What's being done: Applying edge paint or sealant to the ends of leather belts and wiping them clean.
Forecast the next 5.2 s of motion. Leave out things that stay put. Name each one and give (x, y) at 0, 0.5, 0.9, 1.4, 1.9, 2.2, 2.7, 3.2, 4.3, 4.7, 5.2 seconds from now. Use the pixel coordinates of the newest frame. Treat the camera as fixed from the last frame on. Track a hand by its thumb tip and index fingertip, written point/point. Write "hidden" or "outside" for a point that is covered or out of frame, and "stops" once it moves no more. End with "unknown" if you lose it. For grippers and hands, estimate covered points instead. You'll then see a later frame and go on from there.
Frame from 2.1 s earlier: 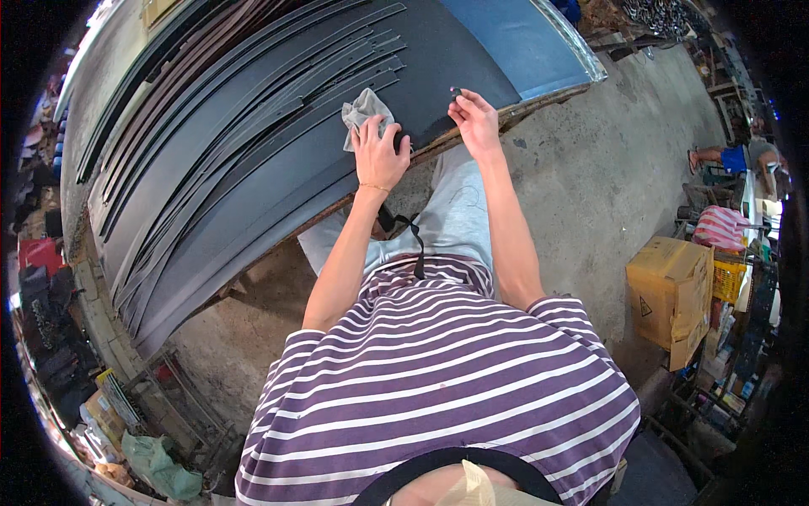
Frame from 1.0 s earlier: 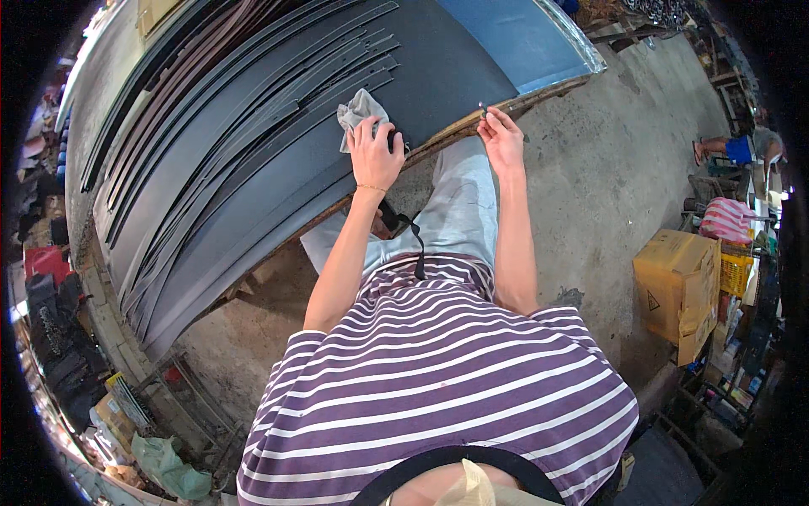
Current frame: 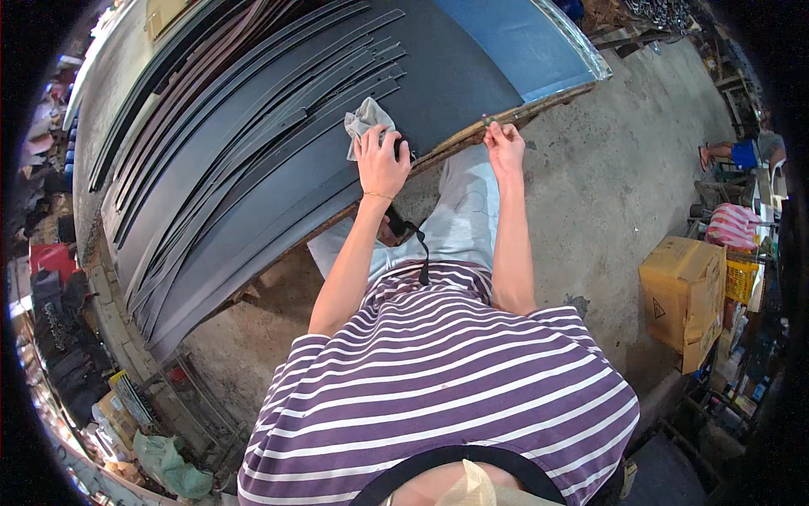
grey cloth rag: (367, 119) (365, 117) (547, 145) (469, 87) (435, 83) stops
small dark stick with glowing tip: (487, 120) (518, 121) (578, 199) (571, 198) (542, 153) (534, 154) (525, 140) (513, 131) (456, 101) (455, 101) (513, 69)
black leather belt strap: (265, 233) (265, 233) (265, 233) (265, 233) (265, 233) (265, 233) (265, 233) (265, 233) (282, 245) (280, 247) (307, 235)
left hand: (404, 142)/(398, 136) (396, 136)/(384, 115) (534, 145)/(548, 139) (460, 92)/(456, 72) (399, 154)/(405, 135) (403, 154)/(408, 135) (406, 150)/(410, 130) (416, 151)/(401, 138) (449, 165)/(434, 146) (444, 162)/(434, 145) (406, 188)/(401, 176)
right hand: (491, 122)/(500, 131) (525, 127)/(530, 138) (583, 203)/(581, 209) (576, 203)/(575, 200) (547, 159)/(545, 156) (538, 158)/(534, 157) (527, 146)/(523, 144) (514, 135)/(512, 137) (455, 109)/(452, 108) (451, 108)/(449, 105) (508, 74)/(507, 70)

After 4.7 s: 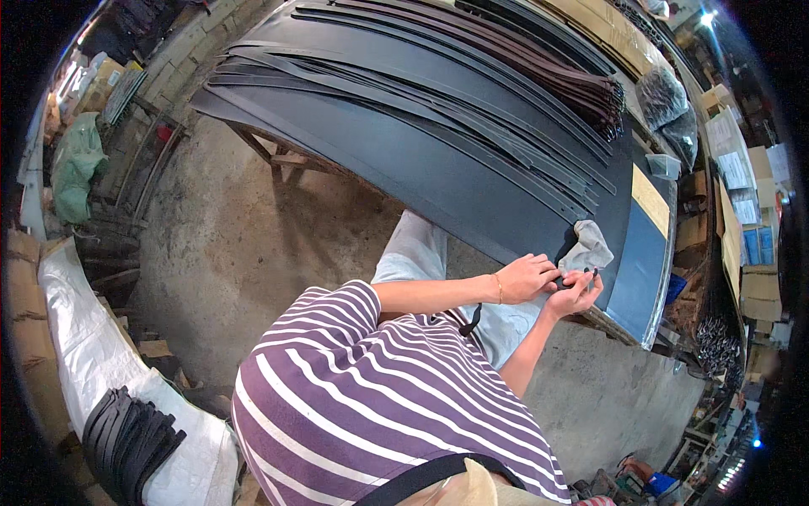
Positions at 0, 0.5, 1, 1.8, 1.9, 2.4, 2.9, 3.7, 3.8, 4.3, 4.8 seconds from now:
small dark stick with glowing tip: (595, 272) (629, 292) (667, 339) (643, 194) (641, 192) (644, 202) (640, 198) (633, 188) (634, 189) (628, 179) (625, 177)
black leather belt strap: (389, 188) (412, 209) (447, 265) (483, 63) (494, 70) (505, 80) (481, 77) (485, 75) (489, 75) (518, 82) (518, 82)
left hand: (550, 289)/(557, 275) (508, 272)/(515, 263) (310, 153)/(315, 151) outside outside (382, 24)/(378, 13) (378, 25)/(368, 23) (360, 24)/(344, 21) (366, 24)/(350, 21) (362, 28)/(348, 17) (532, 49)/(539, 40)
right hand: (591, 272)/(589, 269) (625, 291)/(624, 288) (666, 337)/(664, 340) (644, 193)/(643, 200) (640, 190)/(639, 198) (638, 199)/(639, 201) (637, 195)/(637, 203) (632, 188)/(629, 193) (633, 188)/(629, 190) (628, 178)/(626, 180) (626, 178)/(623, 178)

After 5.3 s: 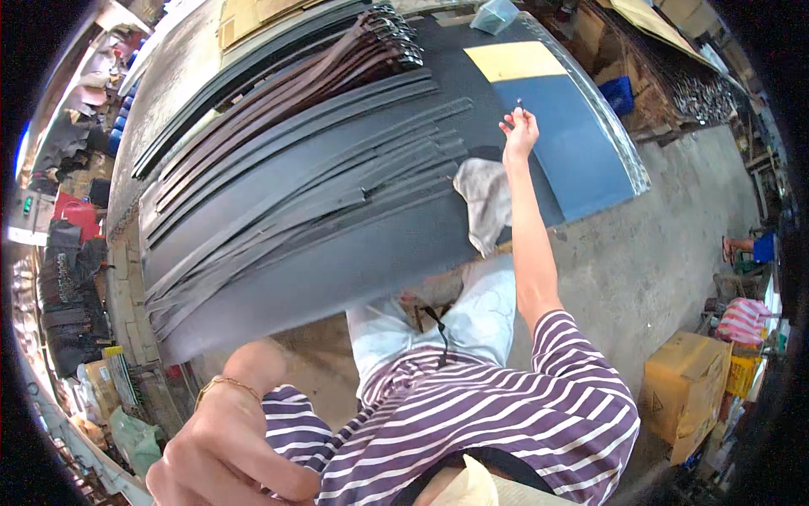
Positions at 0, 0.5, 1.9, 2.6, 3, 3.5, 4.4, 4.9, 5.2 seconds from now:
small dark stick with glowing tip: (520, 104) (528, 153) (528, 149) (522, 158) (528, 167) (531, 168) (539, 156) (528, 172) (528, 173)
right hand: (518, 107)/(516, 109) (528, 156)/(527, 158) (525, 153)/(526, 154) (522, 163)/(523, 166) (527, 171)/(526, 173) (530, 171)/(529, 173) (538, 159)/(538, 159) (526, 174)/(526, 176) (525, 175)/(526, 177)

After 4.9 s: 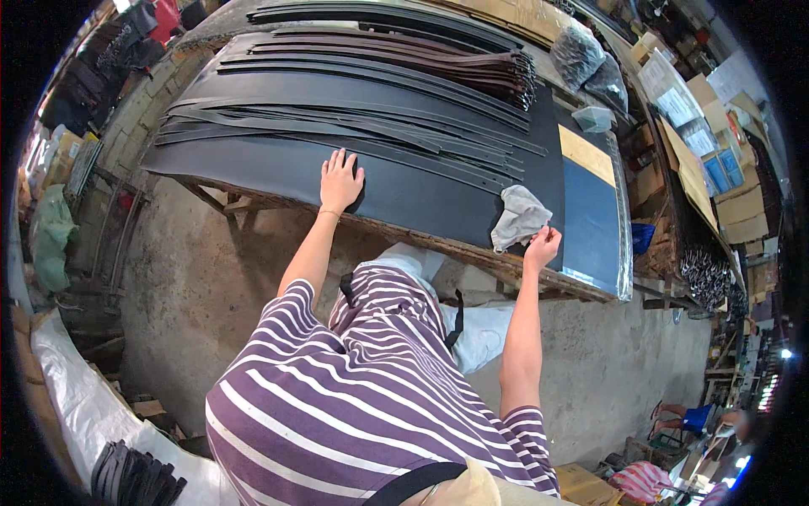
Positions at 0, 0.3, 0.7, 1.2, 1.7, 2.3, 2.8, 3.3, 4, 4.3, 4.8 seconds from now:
grey cloth rag: (520, 218) (520, 218) (520, 218) (520, 218) (520, 218) (520, 218) (520, 218) (520, 218) (508, 223) (515, 220) (605, 247)
small dark stick with glowing tip: (549, 225) (548, 226) (550, 229) (561, 234) (566, 237) (555, 232) (562, 237) (555, 240) (535, 266) (542, 271) (527, 379)
black leather belt strap: (339, 135) (341, 138) (337, 143) (329, 157) (323, 155) (335, 158) (345, 167) (369, 175) stops
left hand: (360, 169)/(352, 154) (324, 139)/(320, 114) (310, 143)/(310, 129) (315, 159)/(312, 145) (329, 165)/(316, 148) (321, 162)/(315, 147) (355, 181)/(351, 163) (336, 167)/(337, 160) (498, 242)/(495, 234) (497, 238)/(507, 219) (592, 246)/(599, 249)
right hand: (547, 225)/(545, 227) (545, 225)/(544, 228) (547, 229)/(546, 232) (558, 234)/(556, 237) (560, 236)/(561, 239) (552, 232)/(552, 235) (557, 236)/(558, 238) (552, 245)/(554, 244) (537, 269)/(536, 282) (542, 277)/(538, 291) (525, 380)/(522, 384)

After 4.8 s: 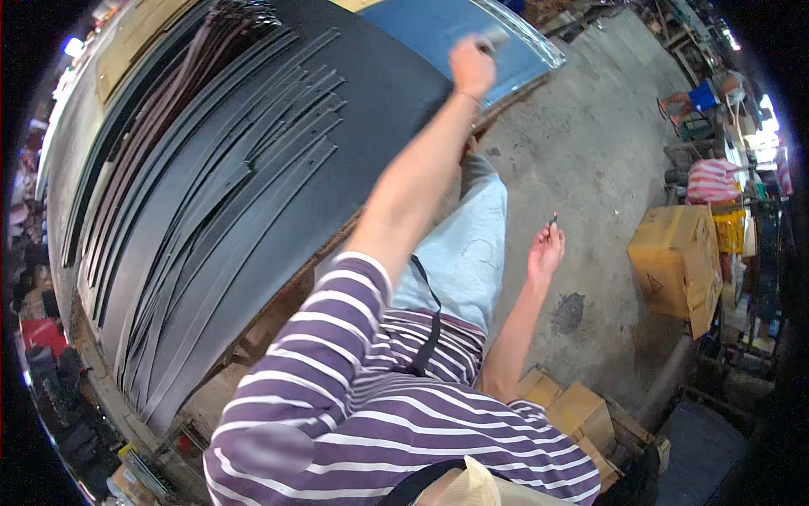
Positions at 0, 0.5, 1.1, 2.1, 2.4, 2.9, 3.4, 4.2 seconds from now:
grey cloth rag: (490, 42) (440, 121) stops
small dark stick with glowing tip: (554, 220) (554, 256) (494, 174) (373, 140) (367, 145) (352, 162) (343, 191) (342, 193)
black leather belt strap: (234, 256) (233, 263) (254, 284) (273, 287) (275, 284) (274, 285) (272, 291) (271, 292)
left hand: (477, 52)/(486, 47) (335, 173)/(320, 156) (352, 187)/(340, 179) (353, 198)/(345, 189) (346, 200)/(342, 196) (342, 205)/(337, 199) (342, 211)/(338, 203) (341, 213)/(337, 205)
right hand: (554, 224)/(555, 229) (554, 259)/(555, 253) (500, 179)/(497, 170) (378, 143)/(377, 135) (373, 146)/(373, 139) (360, 164)/(359, 156) (354, 188)/(355, 183) (354, 194)/(354, 188)

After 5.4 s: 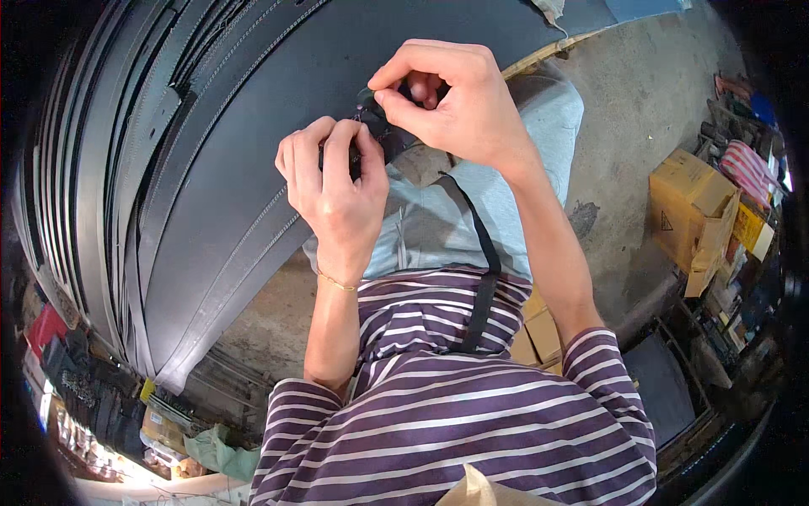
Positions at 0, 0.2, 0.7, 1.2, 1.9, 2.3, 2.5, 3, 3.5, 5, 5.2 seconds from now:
grey cloth rag: (549, 9) (549, 9) (549, 9) (549, 9) (549, 9) (549, 9) (549, 9) (549, 9) (549, 9) (549, 9) outside
small dark stick with glowing tip: (364, 99) (363, 103) (361, 107) (362, 94) (382, 50) (376, 82) (379, 85) (379, 85) (378, 84) (546, 49) (567, 106)
black leather belt strap: (257, 253) (256, 253) (255, 252) (255, 256) (253, 271) (247, 271) (248, 274) (248, 276) (247, 278) (245, 270) (245, 270)
left hand: (358, 131)/(355, 123) (358, 130)/(352, 124) (360, 133)/(354, 126) (351, 134)/(347, 131) (350, 131)/(362, 107) (354, 139)/(331, 117) (362, 140)/(335, 119) unknown
right hand: (389, 101)/(390, 92) (389, 100)/(390, 92) (383, 106)/(384, 94) (384, 96)/(383, 83) (400, 53)/(394, 39) (392, 79)/(394, 70) (397, 81)/(401, 72) (397, 81)/(401, 72) (396, 80)/(401, 71) (554, 62)/(554, 47) (570, 114)/(571, 102)

